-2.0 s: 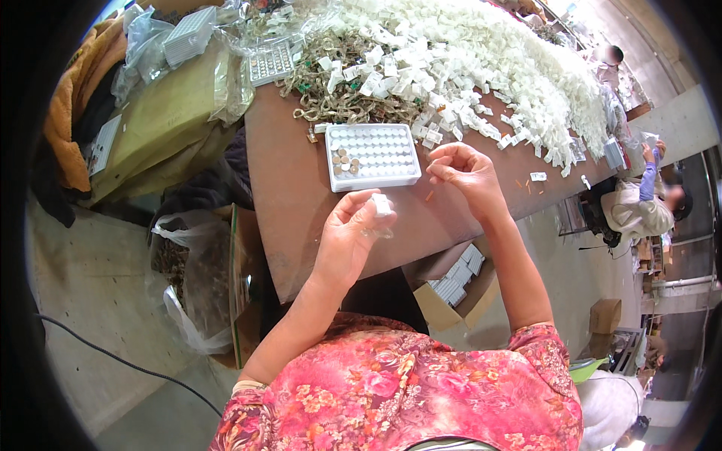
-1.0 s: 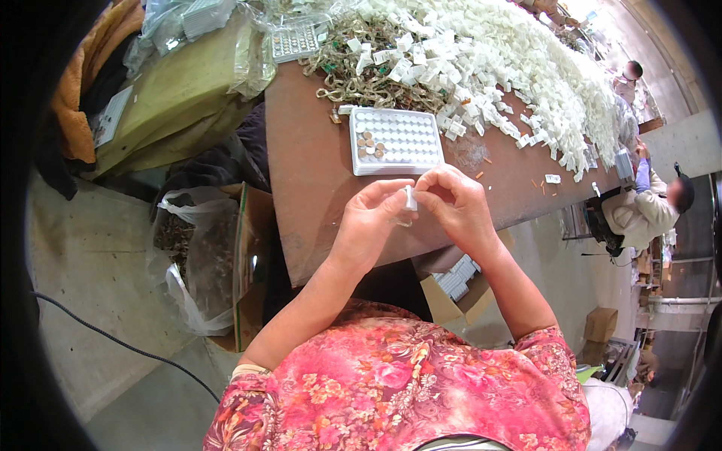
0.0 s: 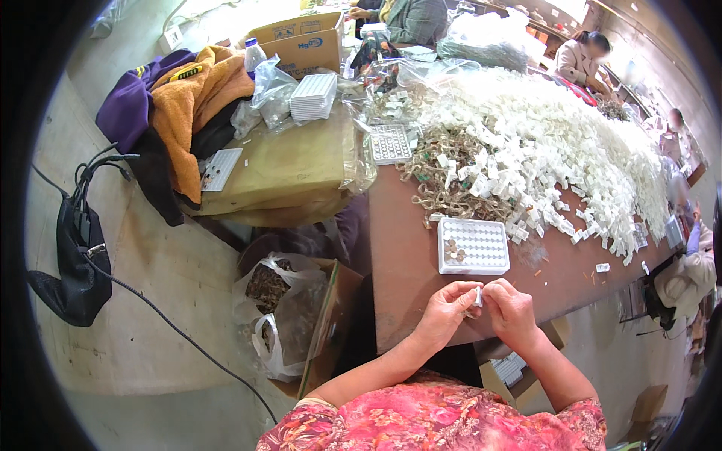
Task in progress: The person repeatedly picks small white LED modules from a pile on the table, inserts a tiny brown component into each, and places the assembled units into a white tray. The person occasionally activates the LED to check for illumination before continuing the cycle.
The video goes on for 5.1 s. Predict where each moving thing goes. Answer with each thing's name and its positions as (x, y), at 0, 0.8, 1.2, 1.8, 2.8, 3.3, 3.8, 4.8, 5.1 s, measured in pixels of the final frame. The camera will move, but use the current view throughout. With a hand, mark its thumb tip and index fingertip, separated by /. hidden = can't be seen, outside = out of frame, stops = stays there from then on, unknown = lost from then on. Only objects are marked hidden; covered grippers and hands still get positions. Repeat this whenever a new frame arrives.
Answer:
small white hinged battery case: hidden (443, 172) (450, 173) (455, 169) (420, 301) (425, 292) (433, 314) (444, 313) (447, 316)
coiled LED wire bundle: hidden hidden hidden (484, 175) (496, 309) (486, 308) (477, 339) (466, 349) (466, 350)
left hand: (472, 292)/(480, 286) (444, 161)/(429, 155) (445, 172)/(440, 165) (450, 162)/(448, 151) (406, 290)/(400, 290) (419, 303)/(428, 286) (459, 313)/(468, 304) (472, 315)/(478, 315) (476, 319)/(480, 320)
right hand: (486, 296)/(487, 293) (514, 319)/(513, 315) (512, 217)/(510, 214) (490, 162)/(490, 159) (511, 294)/(509, 286) (493, 298)/(503, 304) (473, 328)/(470, 330) (489, 325)/(487, 320) (488, 324)/(487, 318)

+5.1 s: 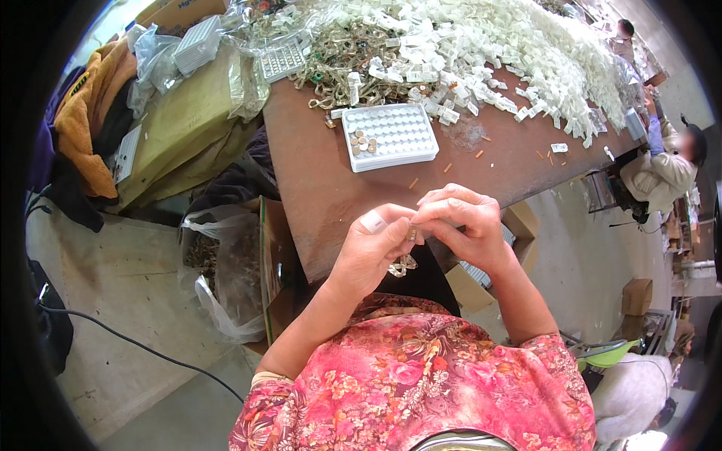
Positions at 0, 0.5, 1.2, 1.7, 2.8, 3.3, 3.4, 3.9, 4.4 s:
small white hinged battery case: (372, 222) (363, 220) (368, 198) (375, 202) (377, 202) (367, 205) (368, 203) (343, 170) (350, 168)
coiled LED wire bundle: (403, 259) (429, 225) (413, 232) (414, 243) (405, 253) (389, 249) (383, 249) (354, 215) (366, 208)
left hand: (404, 218)/(414, 218) (396, 212)/(394, 205) (377, 214)/(367, 196) (380, 223)/(371, 213) (384, 224)/(376, 219) (370, 221)/(360, 218) (366, 216)/(361, 216) (332, 174)/(338, 172) (338, 173)/(345, 171)
right hand: (423, 221)/(418, 214) (411, 214)/(413, 204) (397, 208)/(387, 210) (392, 221)/(389, 219) (396, 229)/(395, 228) (390, 234)/(392, 230) (385, 236)/(387, 231) (388, 143)/(386, 130) (376, 132)/(374, 125)

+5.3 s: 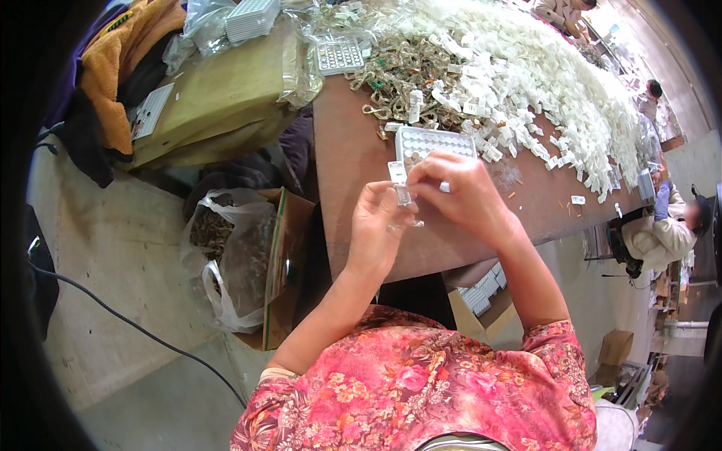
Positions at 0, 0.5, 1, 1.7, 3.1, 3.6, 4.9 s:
small white hinged battery case: (399, 183) (404, 184) (408, 191) (397, 183) (430, 210) hidden (438, 212)
coiled LED wire bundle: (408, 224) (409, 227) (409, 230) (406, 226) (423, 249) hidden (432, 230)
left hand: (388, 189)/(392, 186) (395, 193)/(396, 188) (395, 192)/(399, 190) (384, 187)/(391, 182) (412, 204)/(427, 199) (422, 211)/(435, 206) (423, 210)/(429, 200)
right hand: (418, 182)/(419, 177) (418, 197)/(415, 185) (413, 194)/(412, 186) (417, 155)/(418, 149) (430, 206)/(432, 191) (436, 229)/(440, 216) (494, 189)/(493, 185)

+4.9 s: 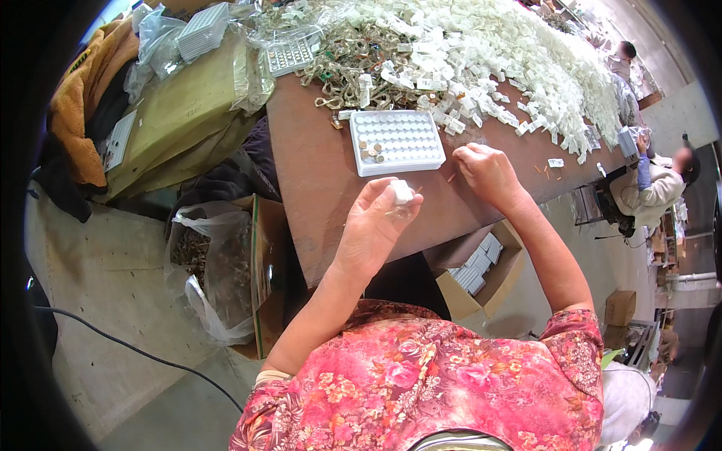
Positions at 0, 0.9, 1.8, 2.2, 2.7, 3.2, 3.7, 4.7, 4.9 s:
left hand: (386, 193)/(391, 182) (390, 194)/(398, 186) (397, 195)/(407, 191) (364, 101)/(371, 75) (345, 44)/(336, 34) (355, 7)/(351, 11) (364, 31)/(354, 20) (416, 119)/(423, 105) (405, 154)/(412, 134)
right hand: (463, 163)/(461, 158) (417, 192)/(417, 191) (420, 197)/(424, 194) (460, 197)/(459, 192) (465, 224)/(462, 222) (460, 209)/(456, 206) (449, 163)/(445, 161) (452, 99)/(437, 78) (437, 137)/(423, 127)

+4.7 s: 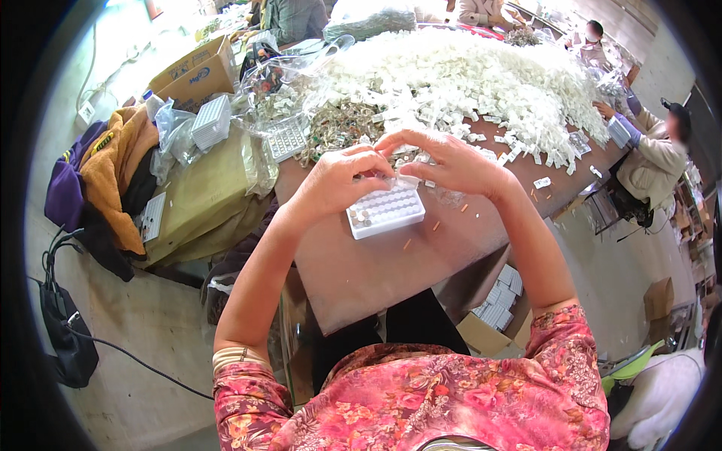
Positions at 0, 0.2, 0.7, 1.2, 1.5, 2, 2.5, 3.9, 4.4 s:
small white hinged battery case: hidden (388, 206) (381, 272) (353, 270) (343, 283) (346, 280) (354, 277) (371, 254) (379, 255)
coiled LED wire bundle: hidden (400, 197) (435, 240) (399, 281) (393, 290) (387, 301) (386, 311) (403, 290) (407, 293)
left hand: (385, 185)/(387, 172) (383, 215)/(386, 197) (386, 287)/(392, 263) (376, 267)/(375, 254) (367, 269)/(369, 257) (371, 269)/(380, 259) (377, 269)/(389, 267) (374, 269)/(367, 255) (380, 272)/(372, 265)
right hand: (406, 163)/(390, 149) (405, 196)/(393, 190) (430, 216)/(423, 218) (394, 255)/(389, 255) (383, 267)/(381, 266) (389, 269)/(391, 271) (399, 275)/(390, 266) (394, 266)/(387, 267) (395, 270)/(391, 272)

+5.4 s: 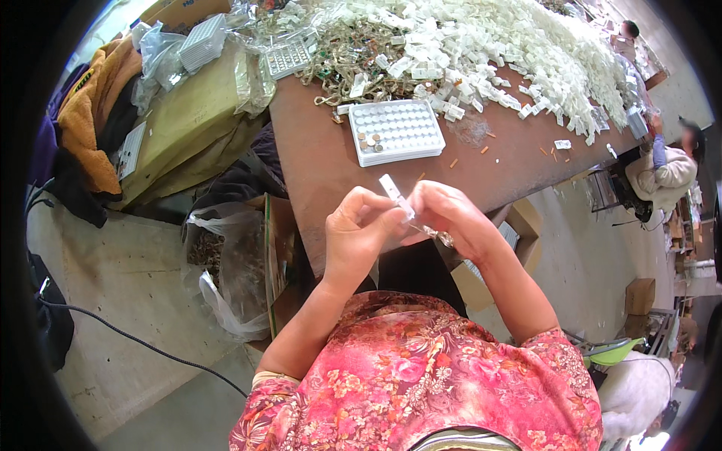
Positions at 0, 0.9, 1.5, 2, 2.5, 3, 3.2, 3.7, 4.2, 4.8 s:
small white hinged battery case: (396, 196) (388, 189) (386, 187) (392, 189) (378, 179) (357, 163) (358, 160) (350, 159) (360, 157) (357, 160)
coiled LED wire bundle: (438, 236) (428, 241) (415, 236) (403, 232) (391, 228) (376, 212) (384, 210) (373, 214) stops
left hand: (400, 215)/(391, 210) (391, 203)/(378, 200) (396, 201)/(381, 201) (399, 206)/(384, 203) (367, 186)/(369, 184) (342, 169)/(349, 165) (342, 169)/(349, 163) (337, 169)/(343, 161) (349, 171)/(351, 163) (343, 170)/(351, 162)
right hand: (419, 202)/(413, 208) (425, 205)/(404, 233) (417, 216)/(421, 209) (419, 208)/(420, 209) (396, 209)/(396, 204) (383, 137)/(380, 131) (381, 135)/(378, 128) (372, 132)/(367, 127) (375, 176)/(370, 171) (383, 159)/(374, 136)

